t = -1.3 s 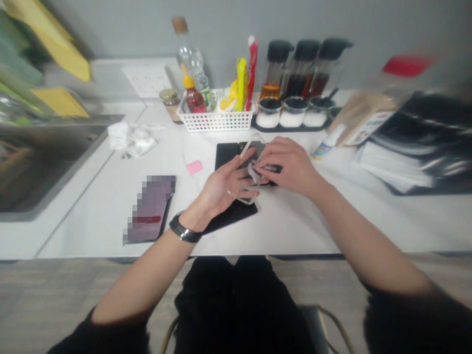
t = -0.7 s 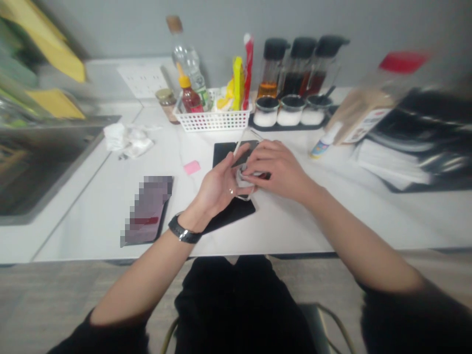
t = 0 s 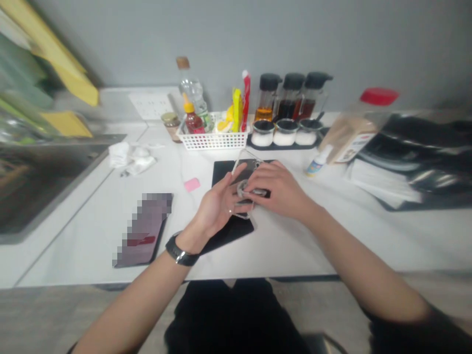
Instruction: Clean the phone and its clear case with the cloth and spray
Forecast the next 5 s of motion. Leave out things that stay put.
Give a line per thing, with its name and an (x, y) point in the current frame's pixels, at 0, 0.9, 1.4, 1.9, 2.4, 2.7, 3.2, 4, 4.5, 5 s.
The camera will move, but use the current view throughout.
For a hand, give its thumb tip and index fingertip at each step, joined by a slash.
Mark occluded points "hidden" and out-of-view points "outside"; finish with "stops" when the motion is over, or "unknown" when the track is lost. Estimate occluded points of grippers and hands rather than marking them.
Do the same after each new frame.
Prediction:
clear phone case: (246, 184) (251, 194) (250, 191) (244, 178) (248, 189) (249, 183) (250, 188) (247, 193) (250, 193) (252, 191)
small grey cleaning cloth: (243, 189) (255, 172) (250, 180) (238, 199) (253, 174) (233, 199) (242, 192) (248, 188) (252, 179) (236, 204)
left hand: (233, 173)/(247, 166) (241, 176)/(260, 177) (240, 174)/(258, 169) (231, 168)/(243, 155) (240, 174)/(256, 165) (236, 172)/(249, 159) (239, 173)/(260, 170) (242, 179)/(254, 164) (245, 180)/(259, 168) (241, 179)/(249, 162)
right hand: (242, 194)/(246, 196) (253, 176)/(254, 179) (249, 180)/(250, 184) (237, 201)/(240, 205) (253, 176)/(254, 180) (232, 205)/(231, 209) (239, 195)/(239, 197) (245, 185)/(248, 188) (253, 174)/(255, 181) (231, 207)/(237, 209)

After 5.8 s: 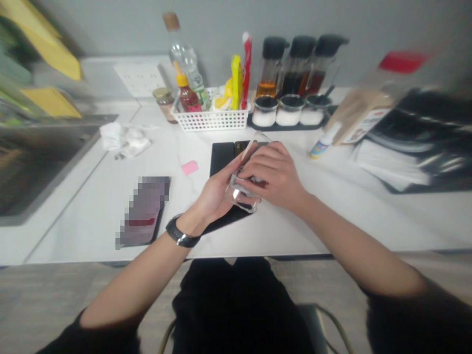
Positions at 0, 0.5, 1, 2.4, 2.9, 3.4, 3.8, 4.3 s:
clear phone case: (249, 175) (267, 195) (262, 189) (258, 176) stops
small grey cleaning cloth: (237, 184) (254, 164) (248, 168) (243, 176) (247, 175) (250, 168) (244, 176) (249, 173)
left hand: (243, 160)/(256, 145) (265, 200)/(247, 137) (257, 185)/(254, 137) (263, 200)/(252, 140) (267, 200)/(254, 142) (268, 201)/(260, 145) (263, 202)/(255, 144) (266, 202)/(256, 142)
right hand: (237, 176)/(241, 183) (255, 159)/(256, 165) (249, 174)/(250, 176) (241, 182)/(246, 186) (245, 171)/(250, 178) (251, 161)/(254, 170) (241, 189)/(243, 188) (247, 170)/(248, 174)

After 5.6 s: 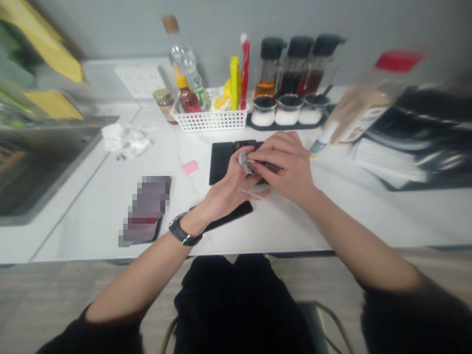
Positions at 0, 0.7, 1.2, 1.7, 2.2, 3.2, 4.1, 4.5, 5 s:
clear phone case: (256, 177) (255, 175) (258, 170) (248, 156) (249, 152) (250, 177) (248, 181) (248, 180) (238, 175)
small grey cleaning cloth: (246, 163) (243, 168) (247, 161) (234, 177) (228, 179) (241, 171) (253, 150) (252, 149) (249, 152)
left hand: (241, 163)/(255, 148) (228, 153)/(252, 147) (251, 170)/(254, 146) (221, 156)/(239, 135) (231, 149)/(247, 132) (230, 149)/(258, 146) (241, 155)/(261, 150) (240, 155)/(262, 153) (240, 151)/(255, 168)
right hand: (250, 160)/(244, 162) (242, 172)/(238, 173) (251, 159)/(243, 160) (239, 181)/(233, 182) (234, 188)/(229, 184) (251, 164)/(242, 169) (258, 153)/(250, 155) (257, 154)/(248, 157) (262, 155)/(251, 149)

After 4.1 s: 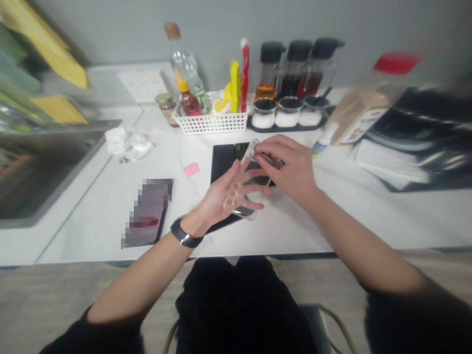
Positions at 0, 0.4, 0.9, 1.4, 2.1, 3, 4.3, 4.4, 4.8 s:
clear phone case: (248, 183) (248, 182) (237, 177) (244, 176) (249, 184) (254, 191) (269, 164) (279, 170) (268, 180)
small grey cleaning cloth: (252, 152) (252, 152) (248, 155) (217, 200) (241, 184) (243, 199) (308, 168) (324, 166) (284, 171)
left hand: (240, 157)/(260, 152) (239, 157)/(261, 155) (239, 154)/(254, 171) (241, 160)/(257, 159) (256, 177)/(267, 164) (265, 189)/(272, 164) (256, 173)/(254, 168) (262, 180)/(263, 171) (265, 188)/(272, 178)
right hand: (257, 155)/(249, 157) (256, 157)/(248, 159) (261, 158)/(250, 152) (229, 201)/(219, 200) (253, 188)/(239, 186) (256, 203)/(240, 202) (317, 172)/(328, 166) (321, 170)/(334, 165) (287, 179)/(287, 174)

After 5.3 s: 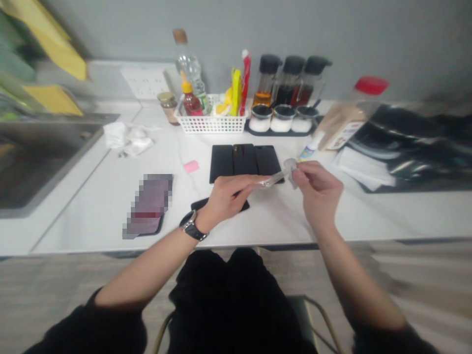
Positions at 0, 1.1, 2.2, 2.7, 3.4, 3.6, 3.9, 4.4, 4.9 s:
clear phone case: (268, 181) (270, 193) (264, 187) (266, 189) (248, 178) (248, 183) (248, 187) (248, 195) (247, 197)
small grey cleaning cloth: (291, 171) (298, 176) (310, 180) (266, 186) (279, 177) (253, 178) (243, 184) (244, 177) (251, 170)
left hand: (257, 188)/(271, 182) (257, 197)/(279, 197) (261, 194)/(268, 193) (259, 194)/(261, 198) (249, 165)/(242, 165) (244, 158)/(248, 159) (239, 156)/(253, 148) (243, 160)/(262, 167) (245, 161)/(261, 164)
right hand: (292, 172)/(292, 170) (304, 167)/(302, 168) (315, 175)/(314, 176) (272, 194)/(267, 191) (285, 181)/(286, 181) (257, 184)/(253, 185) (249, 185)/(244, 186) (246, 184)/(238, 185) (250, 183)/(245, 185)

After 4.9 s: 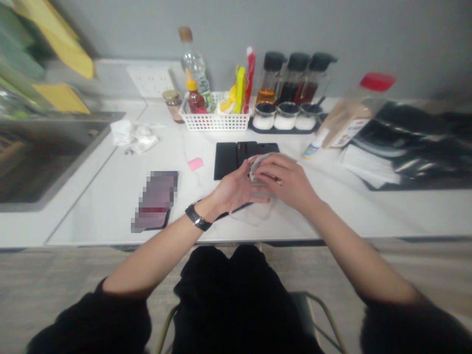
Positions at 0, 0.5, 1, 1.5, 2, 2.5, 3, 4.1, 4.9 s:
clear phone case: (252, 193) (252, 195) (251, 196) (250, 197) (249, 198) (249, 197) (249, 196) (261, 206) (264, 217)
small grey cleaning cloth: (257, 166) (255, 173) (258, 173) (263, 179) (262, 177) (262, 176) (262, 178) (271, 188) (276, 195)
left hand: (250, 157)/(266, 160) (251, 159)/(268, 164) (251, 160)/(267, 166) (253, 163)/(270, 170) (254, 164)/(273, 177) (249, 161)/(268, 171) (250, 160)/(268, 166) (249, 172)/(261, 158) (258, 187)/(266, 174)
right hand: (255, 178)/(250, 181) (256, 181)/(251, 184) (256, 183)/(252, 186) (262, 191)/(256, 193) (262, 189)/(257, 192) (260, 188)/(254, 190) (261, 189)/(255, 192) (239, 246)/(253, 191) (242, 262)/(261, 199)

